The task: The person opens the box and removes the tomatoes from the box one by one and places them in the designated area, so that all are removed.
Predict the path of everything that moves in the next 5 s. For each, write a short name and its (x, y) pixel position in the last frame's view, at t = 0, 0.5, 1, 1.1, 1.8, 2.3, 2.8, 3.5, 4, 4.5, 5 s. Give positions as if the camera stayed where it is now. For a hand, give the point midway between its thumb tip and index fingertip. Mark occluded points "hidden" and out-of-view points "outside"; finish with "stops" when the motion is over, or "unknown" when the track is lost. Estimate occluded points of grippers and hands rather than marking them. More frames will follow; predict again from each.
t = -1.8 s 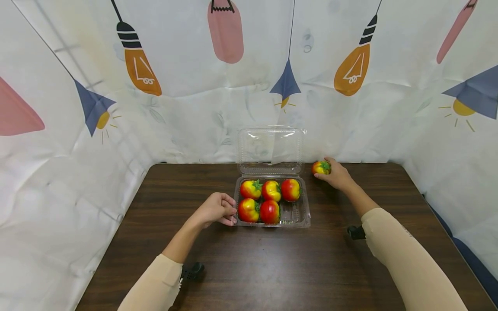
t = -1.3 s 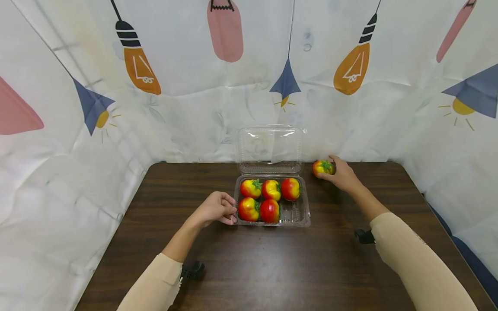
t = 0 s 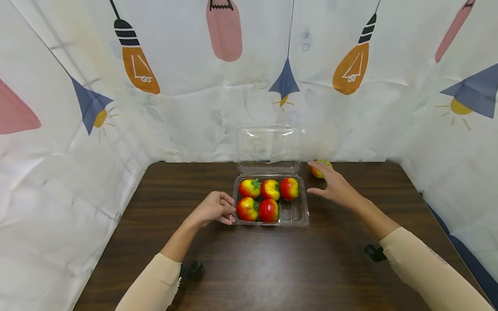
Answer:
red and yellow tomato: (289, 188) (289, 188) (289, 188) (289, 188) (289, 189) (289, 188) (292, 184) (309, 177) (326, 171) (338, 164) (345, 161)
right hand: (302, 178) (288, 186) (282, 191) (281, 191) (279, 192) (279, 191) (282, 186) (300, 178) (317, 171) (329, 163) (337, 159)

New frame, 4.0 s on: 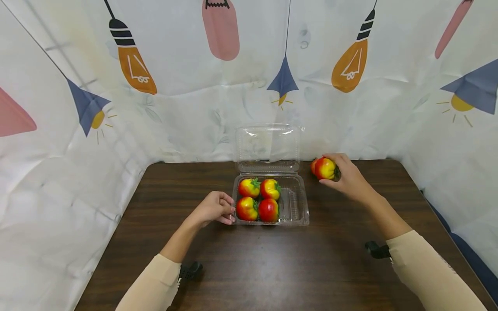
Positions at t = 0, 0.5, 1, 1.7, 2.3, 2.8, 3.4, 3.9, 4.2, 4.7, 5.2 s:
red and yellow tomato: (325, 169) (338, 163) (345, 160) (346, 161) (347, 165) stops
right hand: (316, 170) (329, 161) (337, 157) (338, 160) (342, 164) (342, 166) (342, 165) (343, 165) (343, 165) (343, 162) (335, 162)

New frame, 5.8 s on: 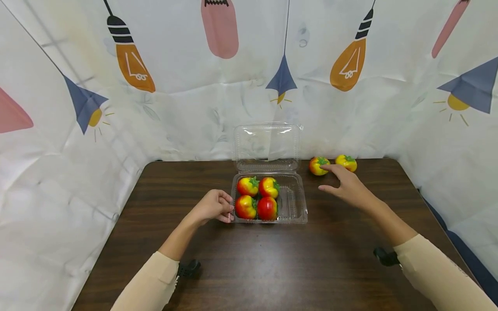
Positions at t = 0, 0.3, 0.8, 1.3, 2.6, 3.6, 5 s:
red and yellow tomato: (267, 208) (267, 208) (267, 208) (267, 208) (267, 208) (270, 207) (314, 189)
right hand: (315, 178) (301, 186) (281, 199) (269, 206) (257, 208) (261, 206) (306, 191)

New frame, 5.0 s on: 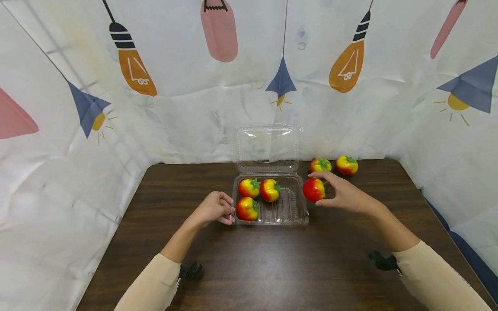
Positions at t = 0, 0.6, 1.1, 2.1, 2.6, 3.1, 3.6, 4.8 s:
red and yellow tomato: (314, 190) (339, 177) (354, 165) (374, 155) (376, 158) (375, 164) stops
right hand: (307, 192) (334, 176) (348, 164) (370, 151) (374, 157) (373, 163) stops

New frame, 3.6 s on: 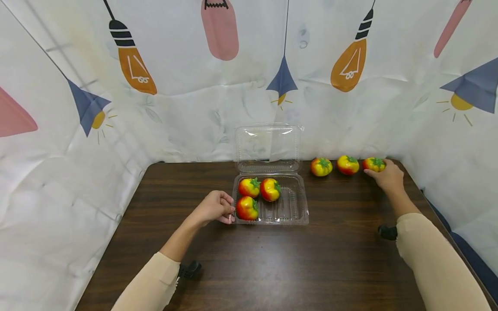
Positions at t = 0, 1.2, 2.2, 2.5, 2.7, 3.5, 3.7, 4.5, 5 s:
right hand: (372, 165) (374, 165) (374, 166) (374, 165) (375, 165) (373, 154) (363, 155) (316, 172) (286, 184)

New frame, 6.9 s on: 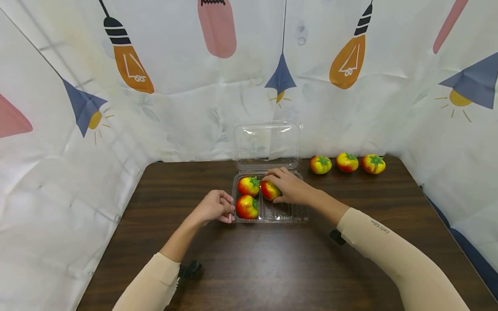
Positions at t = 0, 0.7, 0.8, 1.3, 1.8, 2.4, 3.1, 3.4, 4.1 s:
red and yellow tomato: (271, 188) (276, 185) (277, 184) (285, 183) (297, 179) (319, 179) (329, 184) stops
right hand: (261, 193) (266, 188) (267, 187) (273, 185) (287, 180) (311, 180) (319, 184) stops

